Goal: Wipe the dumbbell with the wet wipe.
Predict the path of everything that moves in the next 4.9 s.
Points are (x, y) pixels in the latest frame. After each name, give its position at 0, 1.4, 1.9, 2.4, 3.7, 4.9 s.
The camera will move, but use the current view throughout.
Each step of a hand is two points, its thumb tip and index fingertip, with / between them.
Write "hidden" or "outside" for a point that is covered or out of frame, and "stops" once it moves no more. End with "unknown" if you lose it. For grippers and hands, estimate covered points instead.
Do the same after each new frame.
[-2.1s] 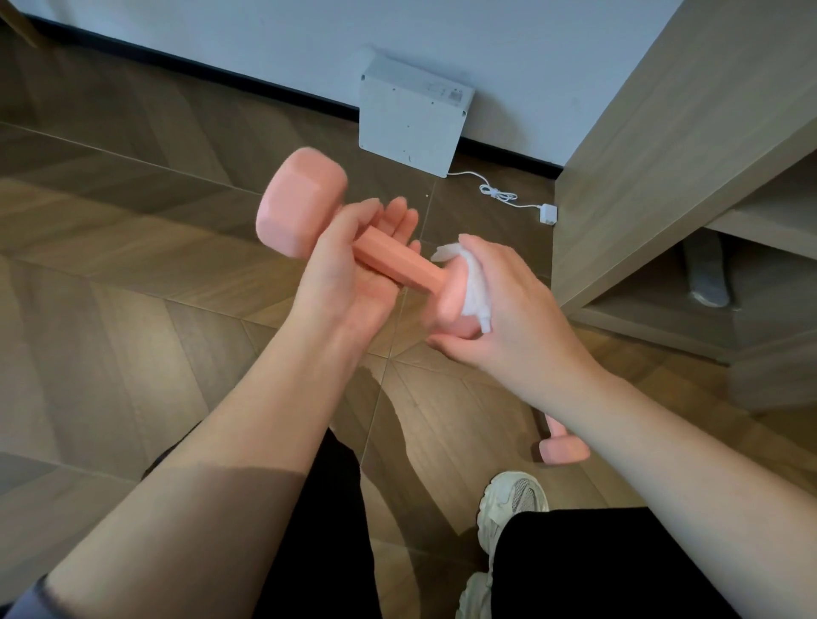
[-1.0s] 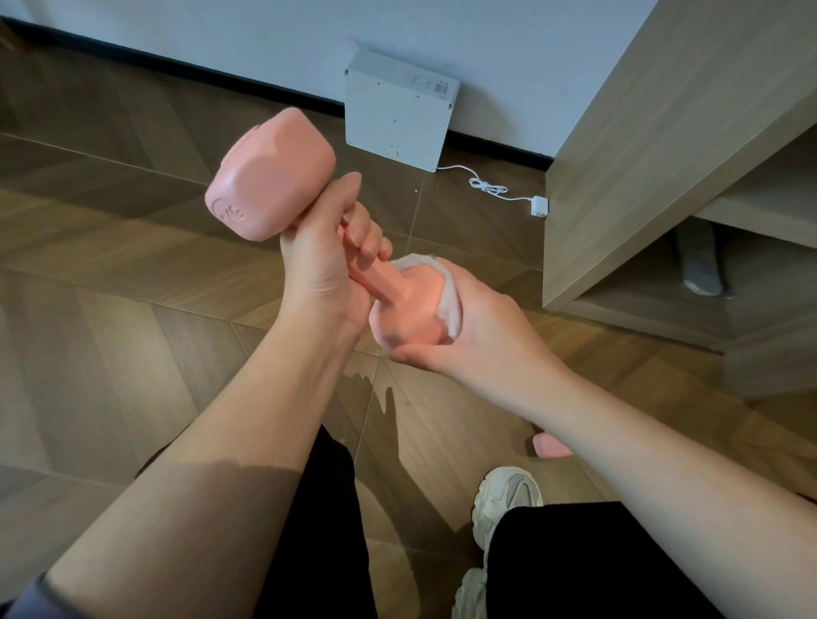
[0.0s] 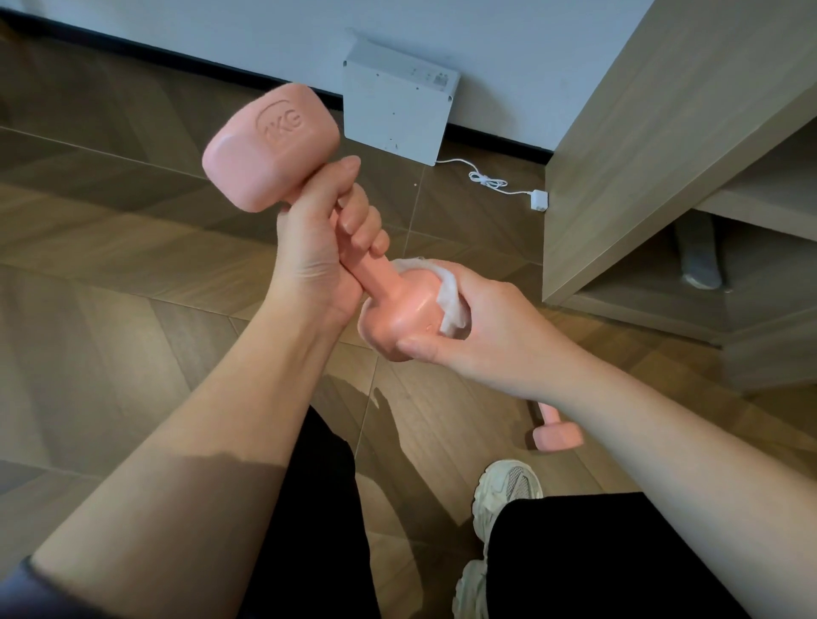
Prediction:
left hand: (363, 164)/(337, 204) (347, 182)/(330, 214) (376, 164)/(376, 180) (355, 174)/(326, 214) (363, 176)/(347, 214) (378, 170)/(362, 210)
right hand: (399, 342)/(390, 264) (385, 354)/(389, 266) (395, 356)/(399, 275) (399, 345)/(400, 277) (375, 368)/(392, 266) (405, 340)/(417, 296)

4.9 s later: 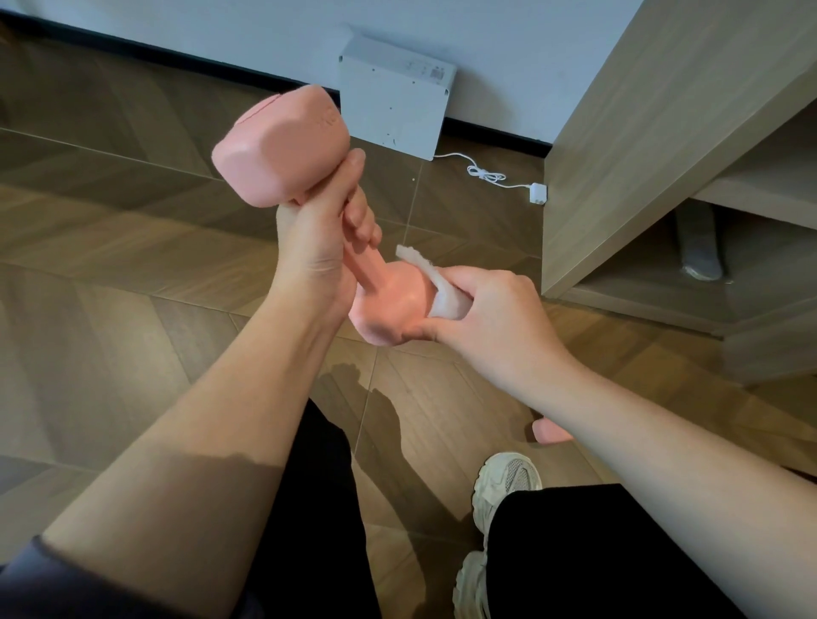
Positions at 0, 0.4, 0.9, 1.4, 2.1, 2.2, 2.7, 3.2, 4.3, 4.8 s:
pink 1 kg dumbbell: (351, 249) (368, 242) (363, 256) (335, 250) (363, 259) (368, 253) (371, 262) (364, 258) stops
white wet wipe: (442, 291) (446, 266) (440, 301) (431, 313) (424, 339) (420, 338) (412, 338) (414, 332) (405, 334) (406, 336)
left hand: (369, 161)/(352, 200) (389, 172)/(368, 194) (390, 173)/(360, 215) (346, 164)/(318, 201) (404, 190)/(368, 224) (405, 186)/(386, 214) (408, 202)/(378, 228) (404, 200)/(364, 223) stops
right hand: (398, 330)/(410, 287) (385, 344)/(394, 270) (385, 352)/(386, 270) (423, 380)/(408, 261) (412, 368)/(403, 319) (408, 365)/(405, 317) (398, 365)/(401, 322) (400, 368)/(403, 312) (405, 357)/(422, 317) (400, 366)/(423, 319)

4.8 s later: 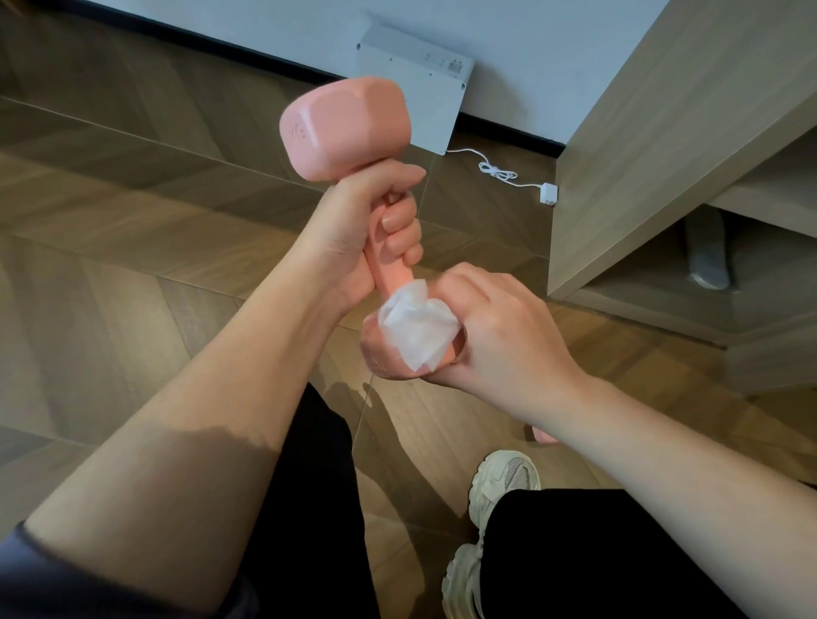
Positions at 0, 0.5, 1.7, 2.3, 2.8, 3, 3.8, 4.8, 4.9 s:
pink 1 kg dumbbell: (382, 246) (391, 243) (395, 234) (493, 240) (545, 157) (496, 173) (369, 145) (374, 172) (378, 174)
white wet wipe: (417, 325) (412, 315) (428, 306) (488, 294) (519, 229) (473, 249) (373, 229) (402, 228) (401, 227)
left hand: (423, 182)/(387, 204) (429, 170)/(408, 194) (432, 181)/(383, 195) (530, 181)/(507, 200) (582, 78)/(578, 89) (538, 112)/(530, 127) (439, 67)/(390, 83) (441, 113)/(403, 112) (449, 111)/(418, 112)
right hand: (410, 355)/(435, 309) (406, 342)/(439, 296) (433, 357)/(441, 308) (490, 348)/(499, 287) (525, 298)/(528, 208) (470, 312)/(479, 233) (366, 303)/(392, 216) (357, 324)/(390, 230) (354, 324)/(392, 232)

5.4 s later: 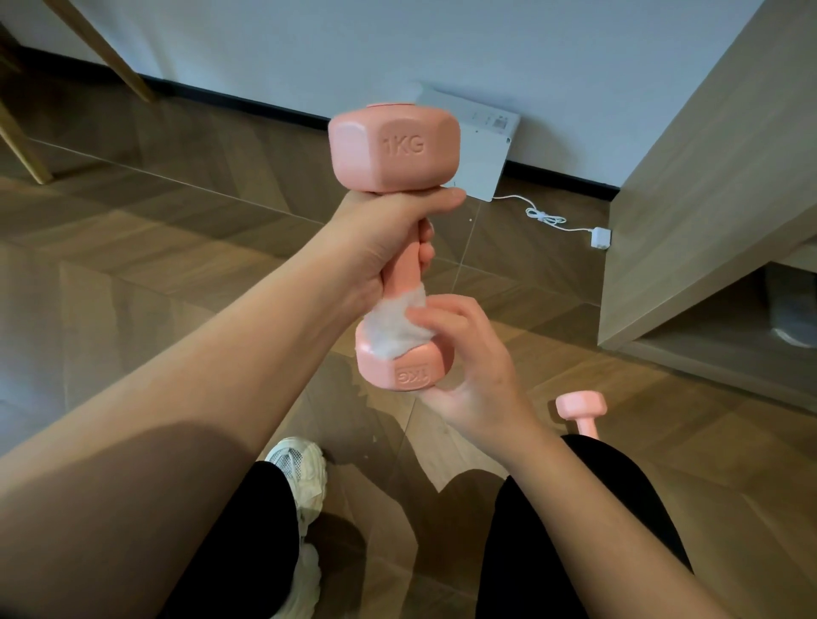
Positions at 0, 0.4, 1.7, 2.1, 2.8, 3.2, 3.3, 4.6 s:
pink 1 kg dumbbell: (402, 262) (415, 259) (423, 283) (429, 273) (428, 286) (422, 286) (428, 291) (361, 343)
white wet wipe: (396, 324) (448, 316) (442, 308) (452, 321) (449, 324) (447, 319) (451, 323) (451, 266)
left hand: (464, 199)/(437, 203) (489, 206)/(448, 212) (488, 234)/(464, 236) (495, 220)/(472, 225) (479, 228)/(457, 231) (485, 235)/(457, 240) (494, 243)/(471, 250) (401, 371)/(399, 361)
right hand: (397, 377)/(413, 303) (400, 393)/(436, 312) (394, 394)/(413, 334) (402, 389)/(440, 333) (402, 392)/(446, 342) (406, 400)/(439, 353) (411, 397)/(445, 356) (463, 327)/(457, 258)

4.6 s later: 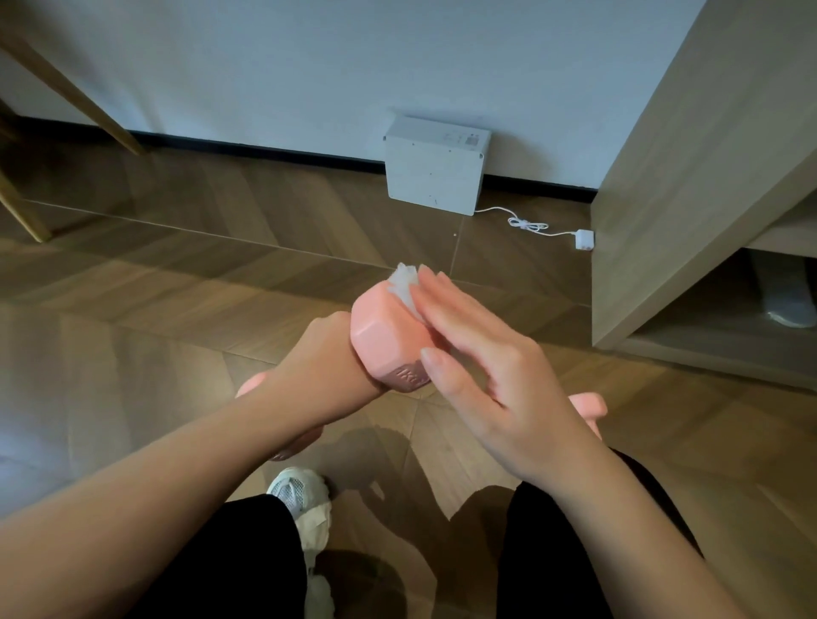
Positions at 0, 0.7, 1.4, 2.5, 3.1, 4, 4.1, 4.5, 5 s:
pink 1 kg dumbbell: (338, 368) (349, 370) (353, 368) (367, 368) (373, 374) (368, 375) (362, 373) (350, 362) (379, 349)
white wet wipe: (406, 286) (412, 275) (420, 277) (426, 287) (446, 290) (427, 290) (431, 291) (440, 326) (444, 410)
left hand: (382, 391)/(376, 381) (401, 341)/(387, 357) (404, 343)/(389, 358) (430, 340)/(417, 340) (428, 353)/(414, 358) (419, 351)/(406, 361) (417, 353)/(401, 362) (397, 354)/(394, 358) (393, 349)/(389, 324)
right hand: (421, 343)/(413, 277) (445, 314)/(431, 265) (466, 308)/(436, 270) (468, 322)/(443, 283) (499, 333)/(466, 295) (476, 327)/(448, 289) (483, 320)/(452, 286) (424, 382)/(433, 314) (422, 365)/(450, 321)

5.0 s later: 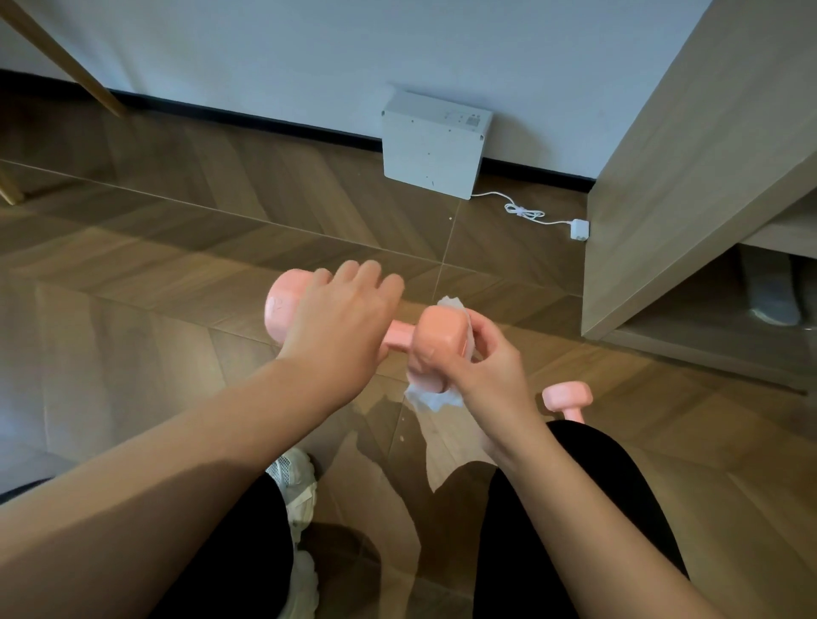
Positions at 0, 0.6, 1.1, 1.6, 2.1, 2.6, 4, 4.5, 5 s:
pink 1 kg dumbbell: (373, 329) (356, 282) (356, 264) (358, 264) (330, 262) (337, 262) (347, 253) (368, 247) (369, 257)
white wet wipe: (437, 393) (447, 277) (430, 291) (414, 295) (404, 291) (420, 285) (417, 276) (466, 361) (449, 266)
left hand: (387, 330)/(383, 304) (369, 235)/(367, 256) (377, 219)/(358, 242) (369, 206)/(363, 233) (325, 192)/(330, 230) (335, 192)/(335, 231) (360, 181)/(341, 220) (374, 174)/(368, 211) (373, 185)/(362, 215)
right hand: (417, 347)/(446, 304) (390, 366)/(449, 275) (465, 335)/(445, 288) (394, 364)/(429, 284) (370, 373)/(419, 282) (365, 374)/(429, 280) (431, 337)/(435, 276) (393, 372)/(456, 274) (392, 370)/(464, 269)

